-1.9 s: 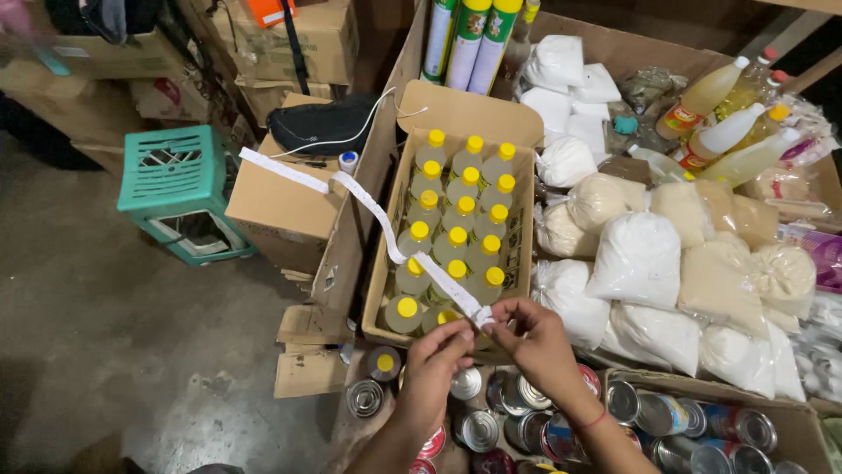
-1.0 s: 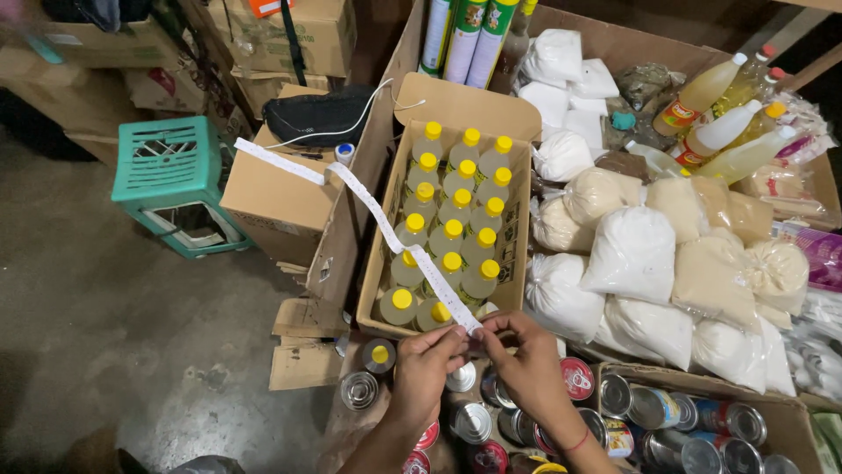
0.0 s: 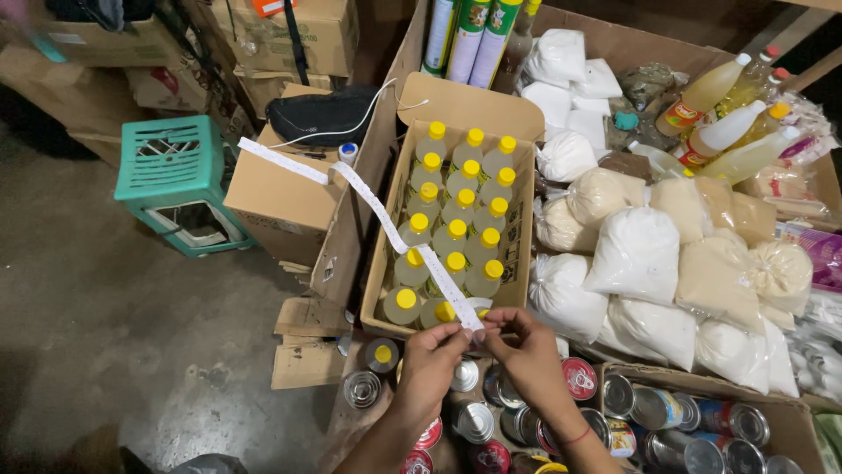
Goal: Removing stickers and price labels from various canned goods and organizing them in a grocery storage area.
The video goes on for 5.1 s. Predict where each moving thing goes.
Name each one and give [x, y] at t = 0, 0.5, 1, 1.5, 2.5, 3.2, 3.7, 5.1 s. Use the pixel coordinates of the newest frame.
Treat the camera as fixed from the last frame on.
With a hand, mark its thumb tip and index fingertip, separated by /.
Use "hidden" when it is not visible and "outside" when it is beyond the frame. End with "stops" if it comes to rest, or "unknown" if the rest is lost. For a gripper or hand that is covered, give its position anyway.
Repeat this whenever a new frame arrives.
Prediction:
yellow-lidded instant noodle cup: hidden hidden hidden [418, 374] [421, 372] [445, 374] [480, 410] [495, 420]
left hand: [468, 331]/[477, 328] [467, 328]/[475, 324] [465, 332]/[466, 319] [425, 398]/[421, 381] [438, 415]/[425, 355] [451, 404]/[441, 348] [506, 454]/[453, 351] [492, 465]/[488, 359]
right hand: [483, 334]/[486, 321] [486, 331]/[480, 324] [489, 309]/[495, 294] [515, 316]/[520, 300] [485, 433]/[490, 418] [491, 444]/[498, 424] [496, 459]/[505, 381] [517, 428]/[520, 412]

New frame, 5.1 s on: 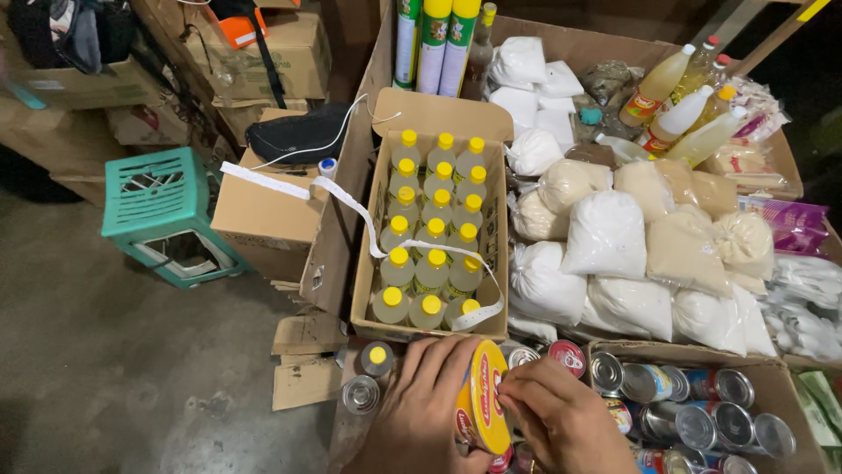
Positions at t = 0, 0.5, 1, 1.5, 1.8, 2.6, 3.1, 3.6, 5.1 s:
yellow-lidded instant noodle cup: [482, 396] [473, 395] [474, 396] [481, 402] [487, 407] [632, 405] [635, 399] [678, 414] hidden
small white price sticker: hidden hidden hidden [509, 394] [528, 388] [760, 460] [730, 438] hidden [582, 434]
left hand: [483, 441]/[469, 339] [481, 434]/[461, 334] [479, 444]/[461, 338] [491, 460]/[471, 344] [496, 457]/[483, 355] [624, 443]/[626, 387] [612, 436]/[627, 392] [676, 431]/[693, 473] [587, 435]/[583, 432]
right hand: [506, 405]/[507, 390] [505, 400]/[502, 384] [504, 405]/[503, 389] [522, 399]/[525, 394] [547, 384]/[542, 379] outside/[773, 468] [749, 448]/[738, 445] outside/[751, 468] [582, 431]/[575, 420]

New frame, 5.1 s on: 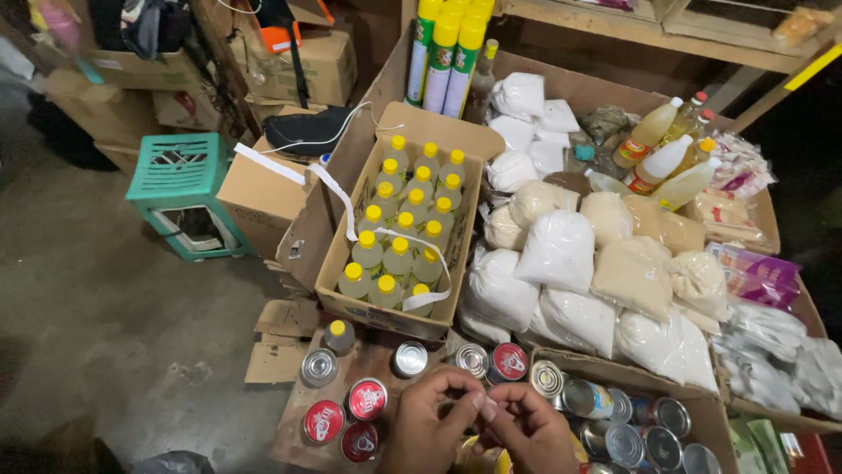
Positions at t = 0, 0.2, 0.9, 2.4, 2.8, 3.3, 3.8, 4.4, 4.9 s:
small white price sticker: [483, 403] [482, 383] [474, 372] hidden hidden hidden hidden hidden hidden
left hand: [477, 395]/[475, 394] [471, 380]/[475, 377] [451, 276]/[439, 275] [418, 269]/[424, 262] [412, 256]/[421, 261] [431, 265]/[420, 258] [372, 397]/[377, 367] [419, 411]/[432, 382] [420, 387]/[429, 366]
right hand: [490, 407]/[488, 399] [494, 392]/[488, 386] [481, 379]/[478, 377] [427, 265]/[426, 270] [426, 265]/[426, 270] [448, 284]/[453, 281] [474, 311]/[484, 305] [518, 420]/[528, 406] [498, 425]/[508, 407]

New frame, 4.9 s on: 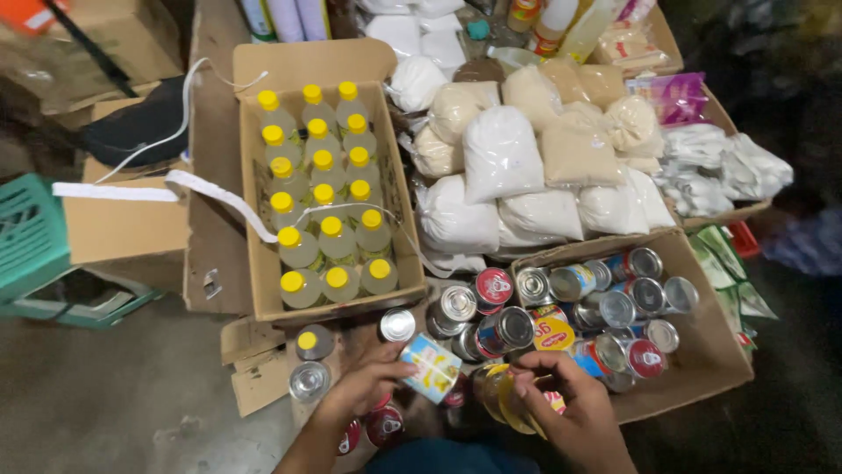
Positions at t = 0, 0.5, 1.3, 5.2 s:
light blue can with yellow print: [430, 367] [423, 386] [322, 437] [417, 353]
small red pull-tab can: [454, 394] [443, 396] [425, 400] [446, 386]
left hand: [421, 376]/[419, 343] [393, 375]/[418, 358] [345, 454]/[296, 413] [393, 352]/[381, 311]
right hand: [520, 388]/[522, 363] [470, 402]/[469, 376] [433, 408]/[439, 375] unknown

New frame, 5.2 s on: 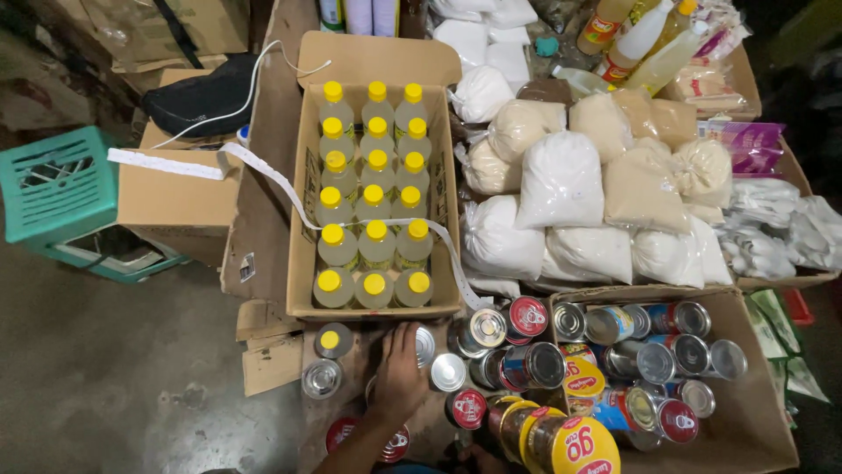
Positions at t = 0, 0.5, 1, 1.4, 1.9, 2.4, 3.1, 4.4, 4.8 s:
light blue can with silver lid: hidden hidden hidden [387, 388] [391, 383] [394, 386] [423, 407] [421, 426] [421, 422]
small red pull-tab can: [391, 403] [391, 403] [385, 397] [443, 373] [460, 390] [430, 350] hidden hidden hidden
left hand: [419, 365]/[413, 322] [413, 368]/[423, 320] [378, 381]/[372, 357] [387, 407]/[383, 357] [397, 402]/[380, 360] [400, 418]/[375, 348] [436, 442]/[406, 351] [425, 463]/[421, 373] [426, 466]/[417, 371]

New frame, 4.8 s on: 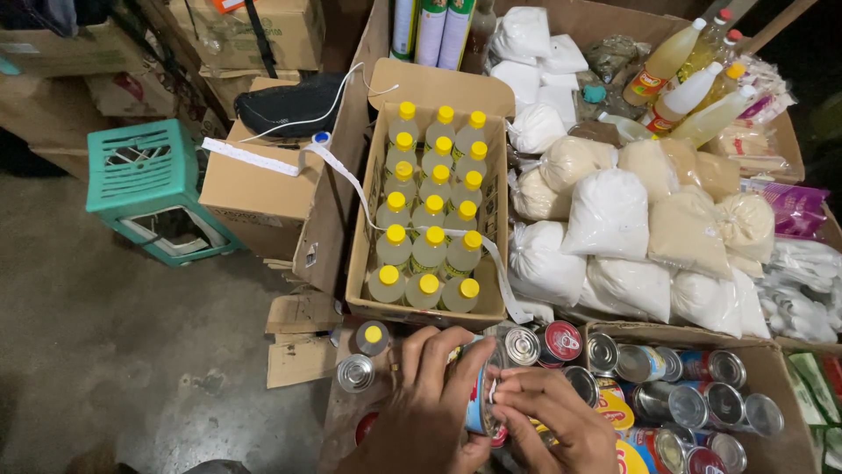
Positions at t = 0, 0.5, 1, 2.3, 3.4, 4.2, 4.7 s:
left hand: [477, 436]/[484, 342] [471, 436]/[478, 342] [470, 433]/[478, 340] [463, 428]/[476, 342] [471, 436]/[474, 344] [479, 438]/[472, 350] [482, 428]/[494, 367]
right hand: [500, 412]/[503, 397] [493, 407]/[497, 394] [497, 400]/[497, 388] [491, 403]/[492, 391] [498, 399]/[501, 392] [510, 392]/[515, 383] [513, 404]/[514, 391]

